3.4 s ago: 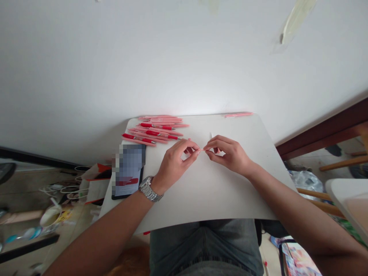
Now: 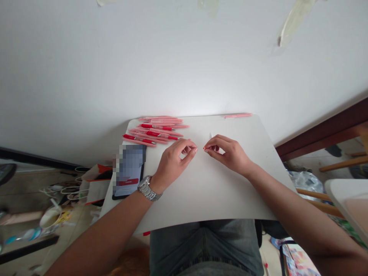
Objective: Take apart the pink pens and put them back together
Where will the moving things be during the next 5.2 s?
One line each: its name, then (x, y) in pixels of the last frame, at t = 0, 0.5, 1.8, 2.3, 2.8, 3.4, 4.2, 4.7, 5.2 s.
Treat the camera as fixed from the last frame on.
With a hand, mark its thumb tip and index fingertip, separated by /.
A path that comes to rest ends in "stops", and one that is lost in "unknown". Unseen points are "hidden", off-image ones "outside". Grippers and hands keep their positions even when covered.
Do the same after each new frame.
pink pen barrel with clip: (190, 143) (190, 144) (202, 150) (201, 149) (201, 150) (201, 150) (195, 148) (194, 146) (193, 144)
left hand: (195, 150)/(195, 150) (192, 151)/(194, 146) (199, 154)/(202, 147) (200, 154)/(202, 149) (200, 154)/(202, 150) (200, 154)/(202, 150) (195, 148)/(195, 138) (195, 149)/(195, 145) (195, 148)/(194, 146)
right hand: (207, 151)/(206, 151) (210, 146)/(211, 146) (212, 144)/(211, 143) (208, 149)/(205, 147) (208, 150)/(204, 148) (208, 150)/(202, 146) (214, 140)/(209, 140) stops

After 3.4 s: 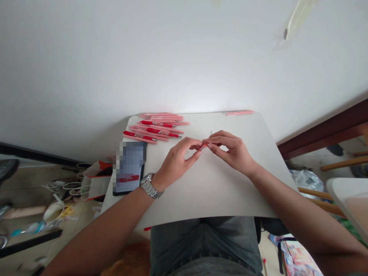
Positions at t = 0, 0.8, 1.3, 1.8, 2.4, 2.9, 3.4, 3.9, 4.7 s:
pink pen barrel with clip: (202, 147) (196, 145) (195, 143) (194, 141) (190, 139) (190, 141) (194, 142) (193, 140) (196, 141)
white ink refill: (214, 145) (214, 145) (214, 145) (214, 145) (214, 145) (214, 145) (214, 145) (214, 145) (209, 138)
left hand: (201, 151)/(203, 147) (196, 145)/(196, 135) (196, 146)/(196, 142) (196, 145)/(195, 143) (193, 142)/(189, 128) (193, 143)/(192, 142) (196, 146)/(195, 144) (195, 144)/(195, 141) (198, 147)/(197, 143)
right hand: (210, 147)/(203, 143) (215, 137)/(210, 137) (216, 137)/(211, 137) (216, 137)/(211, 138) (216, 137)/(212, 138) (216, 137)/(212, 138) (213, 139)/(209, 139) (213, 147)/(219, 149) (217, 148)/(218, 149)

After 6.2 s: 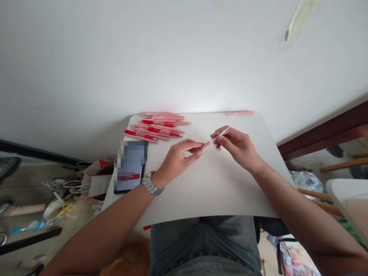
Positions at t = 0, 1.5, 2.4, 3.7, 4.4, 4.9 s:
pink pen barrel with clip: (204, 147) (203, 152) (204, 149) (196, 141) stops
white ink refill: (220, 135) (217, 135) (218, 135) (241, 122) (230, 126) (230, 128)
left hand: (203, 152)/(206, 148) (205, 152)/(205, 159) (206, 152)/(204, 149) (199, 146)/(198, 146) stops
right hand: (220, 137)/(215, 140) (221, 131)/(219, 138) (220, 136)/(216, 137) (245, 121)/(240, 123) (235, 124)/(232, 127) (234, 125)/(231, 128)

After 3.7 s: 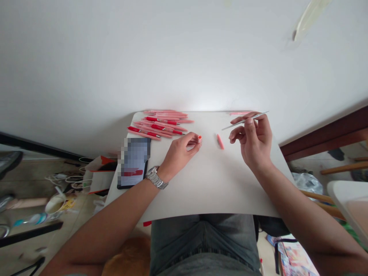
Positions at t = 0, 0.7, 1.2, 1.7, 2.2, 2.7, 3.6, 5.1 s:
pink pen barrel with clip: (199, 140) (201, 139) (201, 138) (201, 138) (208, 141) (212, 140) (217, 134) (205, 141)
white ink refill: (246, 120) (235, 125) (234, 126) (233, 126) (226, 133) (225, 136) (235, 131) (241, 128)
left hand: (202, 144)/(201, 144) (202, 144)/(201, 143) (202, 144)/(201, 143) (202, 145)/(201, 144) (207, 148)/(207, 145) (202, 146)/(199, 135) (200, 145)/(201, 141) (204, 145)/(206, 145)
right hand: (249, 120)/(245, 122) (239, 123)/(236, 126) (238, 124)/(235, 127) (237, 124)/(235, 128) (216, 139)/(213, 138) (213, 140)/(214, 139) (219, 132)/(222, 136) (256, 115)/(239, 129)

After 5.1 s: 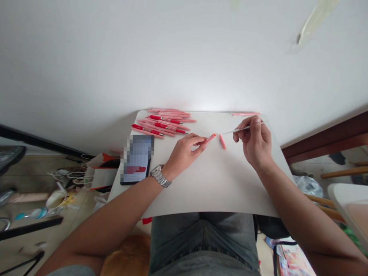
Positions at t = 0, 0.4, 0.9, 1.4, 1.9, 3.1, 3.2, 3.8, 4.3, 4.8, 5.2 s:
white ink refill: (244, 128) (238, 131) (220, 138) (215, 140) (215, 140) (221, 135) (221, 134) (220, 132) (211, 130) stops
right hand: (260, 116)/(242, 130) (248, 120)/(235, 133) (227, 129)/(212, 134) (225, 130)/(207, 134) (223, 132)/(207, 137) (229, 129)/(229, 133) (229, 129)/(229, 133) (234, 125)/(232, 123) (222, 140)/(222, 136) (228, 140)/(226, 135) (223, 169)/(221, 161)

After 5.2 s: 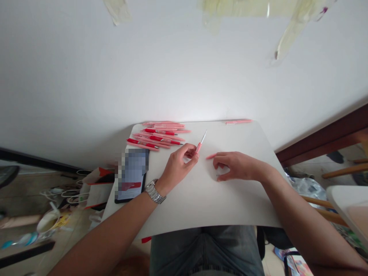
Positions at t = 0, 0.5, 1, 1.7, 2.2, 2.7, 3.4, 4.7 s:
pink pen barrel with clip: (198, 149) (199, 149) (198, 149) (199, 149) (202, 152) stops
white ink refill: (203, 138) (204, 139) (203, 138) (203, 139) (211, 144) (211, 145) (212, 145) (210, 144)
small metal pen spring: (217, 159) (218, 158) (219, 157) (217, 146) (220, 137) (219, 138) (217, 141) (215, 138)
right hand: (219, 179)/(217, 170) (224, 174)/(222, 177) (222, 161)/(221, 161) (219, 146)/(219, 143) (224, 136)/(225, 136) (226, 135)/(226, 137) (222, 139)/(222, 141) (221, 140)/(218, 137)

